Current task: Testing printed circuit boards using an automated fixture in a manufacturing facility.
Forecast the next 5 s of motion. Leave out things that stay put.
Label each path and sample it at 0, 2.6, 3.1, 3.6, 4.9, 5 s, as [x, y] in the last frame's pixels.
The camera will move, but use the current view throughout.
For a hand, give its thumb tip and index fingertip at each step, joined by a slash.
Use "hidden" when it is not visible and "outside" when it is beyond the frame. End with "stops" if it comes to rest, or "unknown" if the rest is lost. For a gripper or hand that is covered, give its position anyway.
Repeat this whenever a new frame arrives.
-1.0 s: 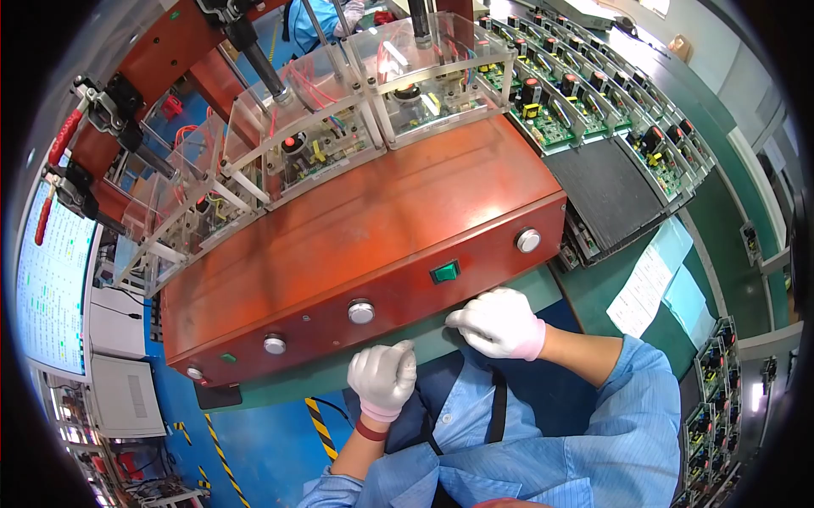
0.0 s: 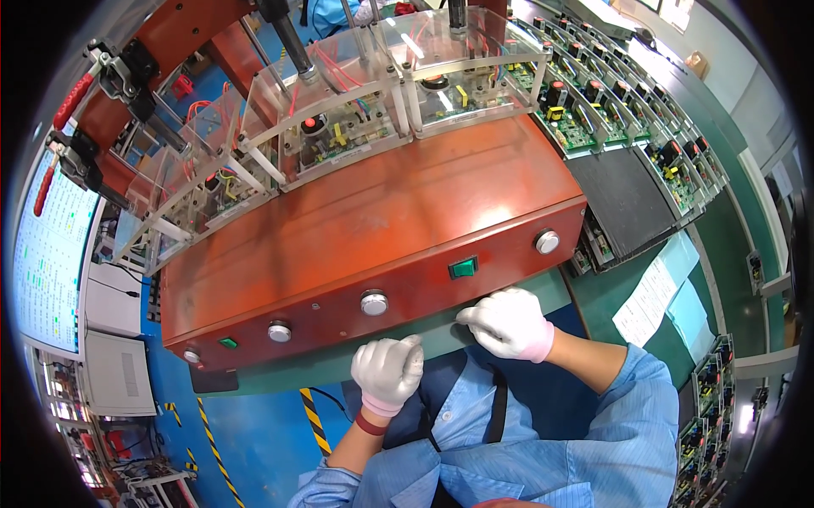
left hand: [418, 347]/[413, 342] [421, 347]/[416, 340] [422, 346]/[417, 340] [422, 346]/[417, 340] [364, 385]/[352, 383] [361, 378]/[351, 375]

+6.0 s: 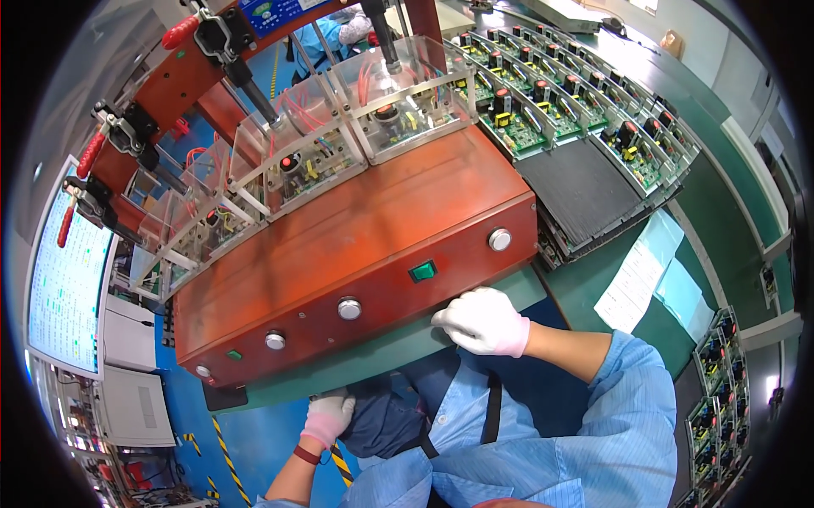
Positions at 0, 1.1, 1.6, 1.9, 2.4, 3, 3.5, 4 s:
left hand: [354, 403]/[343, 401] [447, 418]/[440, 417] [433, 382]/[427, 382] [445, 414]/[442, 415] [383, 354]/[387, 356] [391, 346]/[389, 347] [392, 345]/[390, 346] [399, 349]/[396, 348]

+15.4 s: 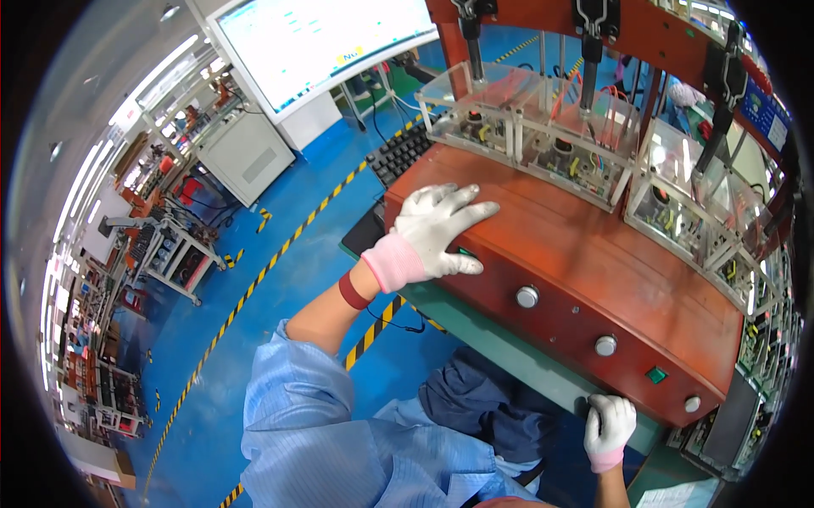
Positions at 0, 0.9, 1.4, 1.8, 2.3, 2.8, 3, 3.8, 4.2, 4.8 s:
green circuit board in metal chassis: [481, 131] [481, 131] [460, 142] [473, 142] [467, 151] [471, 168] [485, 191] [610, 374] [666, 464] hidden
clear acrylic fixture cover: [473, 102] [473, 102] [487, 105] [496, 107] [507, 109] [483, 81] stops
left hand: [483, 273]/[483, 206] [467, 184]/[480, 170] [472, 181]/[489, 156] [475, 187]/[490, 159] [457, 169]/[464, 134] [436, 147]/[447, 132] [445, 175]/[453, 170] [555, 382]/[544, 348] [571, 447]/[579, 418] [565, 427]/[575, 424]
right hand: [592, 413]/[592, 402] [456, 10]/outside unknown

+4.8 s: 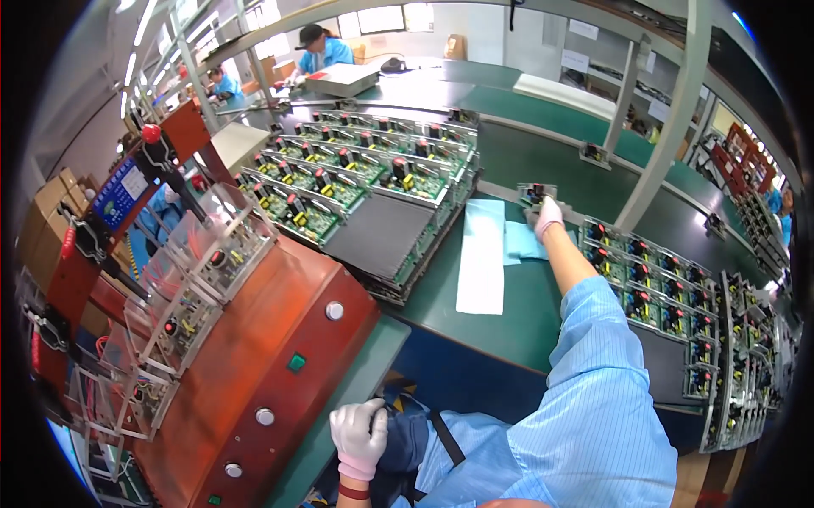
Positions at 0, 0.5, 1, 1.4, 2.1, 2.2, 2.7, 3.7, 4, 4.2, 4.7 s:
green circuit board in metal chassis: [537, 196] [563, 191] [563, 191] [563, 191] [563, 191] [563, 191] [563, 191] hidden hidden hidden hidden
green circuit board in metal chassis: [412, 182] [412, 182] [412, 182] [412, 182] [273, 336] [235, 400] [169, 465] [145, 420] [147, 426] stops
clear acrylic fixture cover: [104, 400] [104, 400] [104, 400] [104, 400] [104, 400] [104, 400] [104, 400] [104, 400] [116, 417] [120, 419] [120, 426]
light blue paper sheet: [527, 240] [522, 222] [539, 219] [544, 218] [544, 218] [544, 218] [544, 218] hidden hidden hidden hidden
left hand: [380, 413]/[377, 403] [383, 412]/[378, 404] [384, 413]/[380, 405] [382, 411]/[378, 402] [276, 490]/[260, 476] [248, 502]/[223, 485] [200, 503]/[178, 489] [161, 465]/[147, 446] [161, 470]/[148, 448] stops
right hand: [546, 189]/[536, 191] [543, 196]/[537, 196] [546, 199]/[548, 197] [441, 159]/[448, 162] [272, 306]/[269, 303] [227, 371]/[229, 367] [188, 459]/[163, 452] unknown

